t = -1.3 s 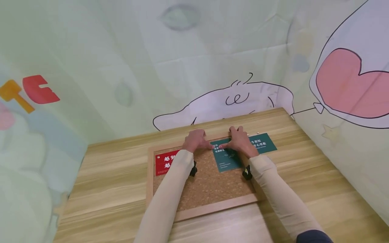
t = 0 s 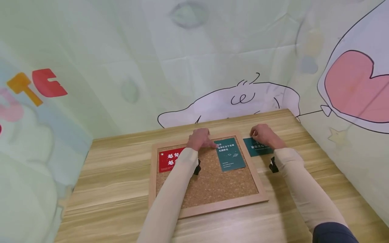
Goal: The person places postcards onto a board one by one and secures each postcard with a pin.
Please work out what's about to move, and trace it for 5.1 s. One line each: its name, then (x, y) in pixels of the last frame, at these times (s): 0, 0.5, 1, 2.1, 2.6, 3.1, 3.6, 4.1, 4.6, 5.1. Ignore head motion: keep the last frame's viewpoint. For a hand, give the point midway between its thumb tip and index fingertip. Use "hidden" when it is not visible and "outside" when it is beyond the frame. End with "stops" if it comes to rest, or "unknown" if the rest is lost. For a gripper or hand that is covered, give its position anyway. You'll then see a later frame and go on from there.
right hand: (244, 136) (243, 136) (230, 137) (223, 141) stops

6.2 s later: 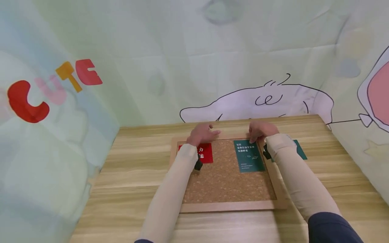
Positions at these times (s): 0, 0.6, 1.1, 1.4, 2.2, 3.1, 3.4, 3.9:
left hand: (208, 131) (167, 142) stops
right hand: (243, 141) (243, 141) (243, 141) (244, 140) (289, 149) (294, 150) (298, 146) (294, 134)

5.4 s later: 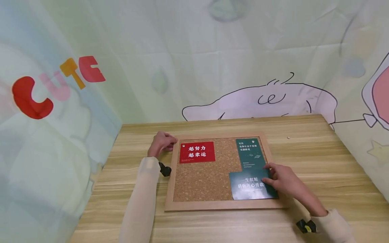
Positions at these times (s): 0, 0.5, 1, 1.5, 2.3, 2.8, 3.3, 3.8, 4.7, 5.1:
left hand: (169, 139) (169, 139) (169, 139) (169, 139) (221, 191) (233, 201) stops
right hand: (254, 174) (254, 176) (257, 173) (260, 174) (260, 173) (260, 172) (260, 172) (270, 152) (278, 138) (280, 138)

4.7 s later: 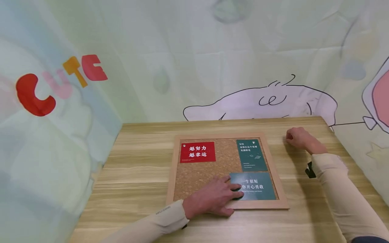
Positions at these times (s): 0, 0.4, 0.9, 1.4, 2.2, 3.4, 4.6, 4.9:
small metal thumbtack: hidden hidden hidden (272, 160) (270, 175) stops
right hand: (279, 140) (281, 140) (281, 143) (264, 157) (261, 172) (260, 172) stops

